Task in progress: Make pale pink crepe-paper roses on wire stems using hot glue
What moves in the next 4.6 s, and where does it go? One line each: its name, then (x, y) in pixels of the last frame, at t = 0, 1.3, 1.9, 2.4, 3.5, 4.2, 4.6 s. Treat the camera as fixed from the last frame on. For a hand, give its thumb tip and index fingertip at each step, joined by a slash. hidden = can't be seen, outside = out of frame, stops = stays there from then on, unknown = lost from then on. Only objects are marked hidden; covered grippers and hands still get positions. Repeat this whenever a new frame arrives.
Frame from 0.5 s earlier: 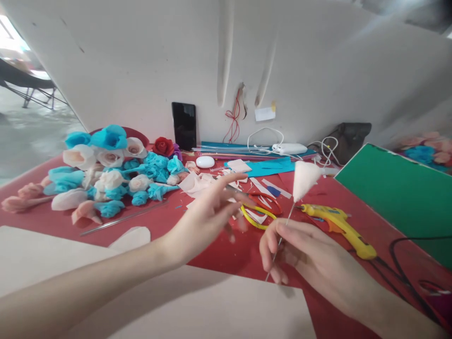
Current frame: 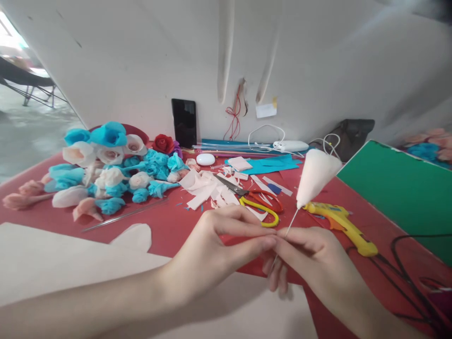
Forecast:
pale pink crepe-paper rose on wire stem: (314, 177) (296, 189) (265, 202) (268, 201) (270, 202) (290, 174) (303, 188)
left hand: (275, 242)/(286, 251) (269, 230)/(272, 247) (277, 238)/(271, 249) (277, 245)/(276, 262) (277, 238)/(274, 254) (275, 241)/(276, 258) (279, 248)/(278, 264)
right hand: (258, 247)/(269, 271) (247, 263)/(265, 297) (242, 275)/(266, 312) (246, 272)/(258, 307) (243, 277)/(260, 313) (255, 253)/(255, 260) (271, 233)/(280, 246)

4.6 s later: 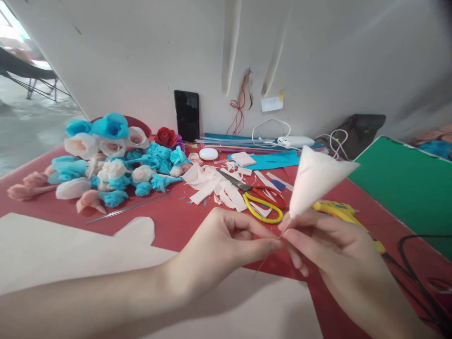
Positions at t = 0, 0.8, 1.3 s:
pale pink crepe-paper rose on wire stem: (314, 183) (304, 194) (300, 198)
left hand: (286, 244)/(285, 261) (265, 198)/(266, 216) (274, 218)/(281, 235)
right hand: (278, 229)/(287, 243) (274, 241)/(273, 254) (267, 228)/(257, 236)

